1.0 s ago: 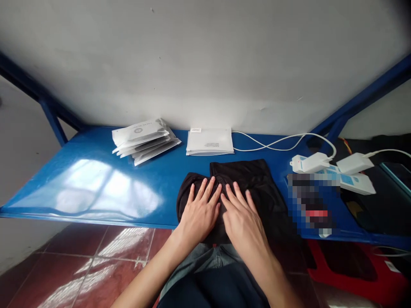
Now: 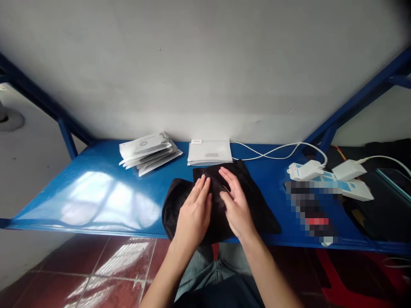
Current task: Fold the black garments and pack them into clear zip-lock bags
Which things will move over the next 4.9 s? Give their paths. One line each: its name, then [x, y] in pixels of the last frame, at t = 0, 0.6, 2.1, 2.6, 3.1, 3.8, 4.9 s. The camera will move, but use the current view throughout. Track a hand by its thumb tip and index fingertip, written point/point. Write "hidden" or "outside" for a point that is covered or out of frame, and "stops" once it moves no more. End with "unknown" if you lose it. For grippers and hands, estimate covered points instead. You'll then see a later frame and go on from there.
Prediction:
black garment: [218, 204] [224, 202] [223, 205] [223, 205] [223, 205] [232, 204] [225, 212]
clear zip-lock bag: [210, 151] [210, 151] [210, 151] [210, 149] [203, 206] [203, 188] [199, 189]
left hand: [209, 198]/[211, 180] [218, 194]/[219, 176] [196, 158]/[196, 157] [199, 151]/[198, 154] [200, 227]/[203, 223] [213, 203]/[211, 201] [211, 207]/[211, 212]
right hand: [224, 191]/[221, 169] [241, 191]/[228, 176] [223, 155]/[222, 151] [229, 147]/[225, 143] [231, 207]/[221, 204] [255, 193]/[245, 180] [220, 193]/[218, 180]

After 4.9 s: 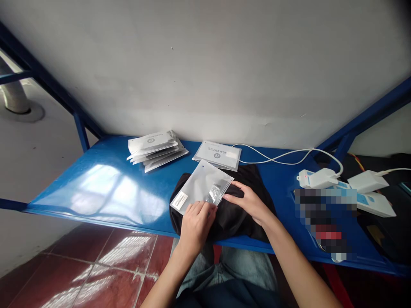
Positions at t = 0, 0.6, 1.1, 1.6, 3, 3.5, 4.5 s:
clear zip-lock bag: [202, 189] [209, 195] [208, 193] [200, 192] [199, 195] [197, 203] [201, 201]
left hand: [214, 208]/[213, 213] [204, 227]/[203, 223] [203, 225]/[205, 226] [203, 223]/[204, 226] [180, 226]/[189, 226] [164, 212]/[180, 206] [196, 203]/[192, 186]
right hand: [223, 196]/[222, 182] [227, 207]/[227, 186] [218, 190]/[222, 176] [208, 189]/[211, 170] [206, 217]/[201, 218] [220, 206]/[213, 191] [210, 200]/[208, 179]

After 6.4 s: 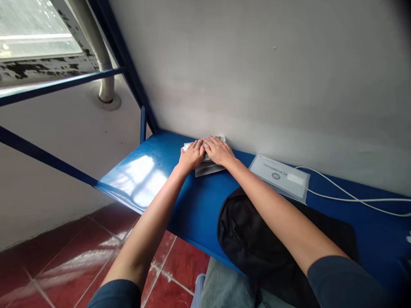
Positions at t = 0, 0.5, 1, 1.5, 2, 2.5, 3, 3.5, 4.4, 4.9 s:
black garment: [273, 244] [273, 244] [288, 249] [283, 248] [283, 241] [297, 254] [288, 255] [288, 241] [292, 241] [295, 241]
left hand: [204, 148]/[205, 141] [273, 218]/[276, 197] [292, 235]/[296, 213] [283, 214]/[276, 199] [275, 198]/[273, 193] [269, 254]/[296, 241] [240, 259]/[268, 261] [236, 231]/[233, 231] [281, 234]/[284, 212] [266, 228]/[272, 210]
right hand: [206, 145]/[204, 138] [305, 224]/[302, 196] [325, 240]/[315, 218] [338, 236]/[339, 213] [351, 227]/[348, 218] [379, 302]/[360, 259] outside [396, 307]/[376, 301] [308, 249]/[305, 223] [326, 250]/[321, 225]

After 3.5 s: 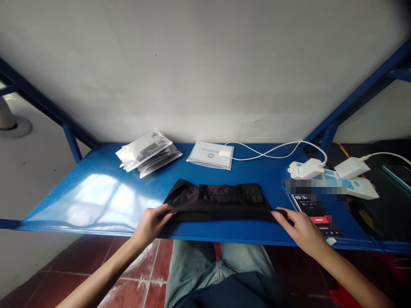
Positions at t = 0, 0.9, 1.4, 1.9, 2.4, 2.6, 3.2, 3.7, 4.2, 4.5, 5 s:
black garment: [218, 204] [218, 202] [218, 201] [215, 200] [213, 200] [218, 198] [246, 187] [234, 189] [231, 195] [232, 195] [208, 212]
left hand: [173, 212]/[175, 214] [209, 200]/[209, 183] [198, 200]/[202, 185] [137, 218]/[142, 203] [162, 214]/[163, 199] [177, 208]/[181, 192] [227, 200]/[225, 183] [210, 205]/[213, 186] [230, 216]/[224, 190] [180, 226]/[171, 202] [186, 246]/[194, 225]
right hand: [273, 215]/[270, 217] [227, 203]/[225, 186] [238, 199]/[236, 182] [145, 226]/[150, 197] [169, 204]/[158, 191] [180, 192]/[176, 178] [233, 198]/[220, 187] [230, 203]/[229, 188] [234, 204]/[235, 180] [197, 213]/[204, 188] [199, 261]/[185, 235]

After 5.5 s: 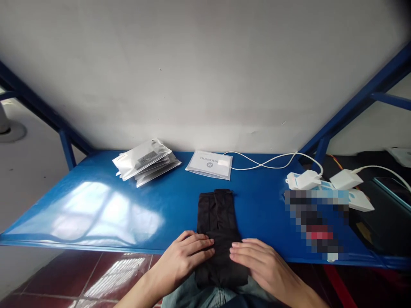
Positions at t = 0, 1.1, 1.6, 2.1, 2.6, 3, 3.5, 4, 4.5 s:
black garment: [218, 235] [209, 204] [241, 209] [252, 202] [266, 201] [266, 201] [266, 201] [268, 204] [257, 221]
clear zip-lock bag: [209, 164] [209, 164] [209, 164] [209, 164] [210, 164] [206, 192] [201, 204] [204, 206] [200, 203]
left hand: [204, 258]/[217, 251] [205, 212]/[207, 192] [205, 222]/[204, 200] [205, 221]/[205, 200] [200, 176]/[201, 165] [200, 208]/[199, 203] [210, 217]/[208, 220] [214, 213]/[213, 215] [214, 218]/[217, 222]
right hand: [246, 259]/[228, 257] [212, 207]/[208, 188] [243, 207]/[248, 192] [244, 206]/[239, 189] [209, 180]/[210, 167] [211, 215]/[206, 199] [233, 219]/[221, 203] [264, 201]/[257, 181] [259, 211]/[255, 192]

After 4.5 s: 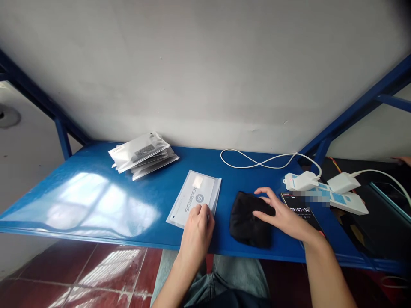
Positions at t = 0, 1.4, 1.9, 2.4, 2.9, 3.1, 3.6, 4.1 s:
black garment: [252, 219] [227, 209] [225, 205] [222, 205] hidden hidden hidden hidden
clear zip-lock bag: [195, 199] [201, 191] [199, 193] [200, 194] [200, 200] [202, 192] [207, 199] [209, 199]
left hand: [208, 215]/[211, 219] [205, 218]/[205, 220] [207, 220]/[208, 221] [207, 222]/[209, 223] [207, 229]/[212, 229] [209, 223]/[210, 224] [199, 232]/[205, 227] [193, 231]/[200, 230]
right hand: [254, 210]/[251, 191] [227, 201]/[226, 188] [222, 198]/[226, 185] [215, 199]/[218, 184] [203, 191]/[205, 178] [207, 188]/[211, 174] [217, 239]/[209, 233] [210, 227]/[206, 232]

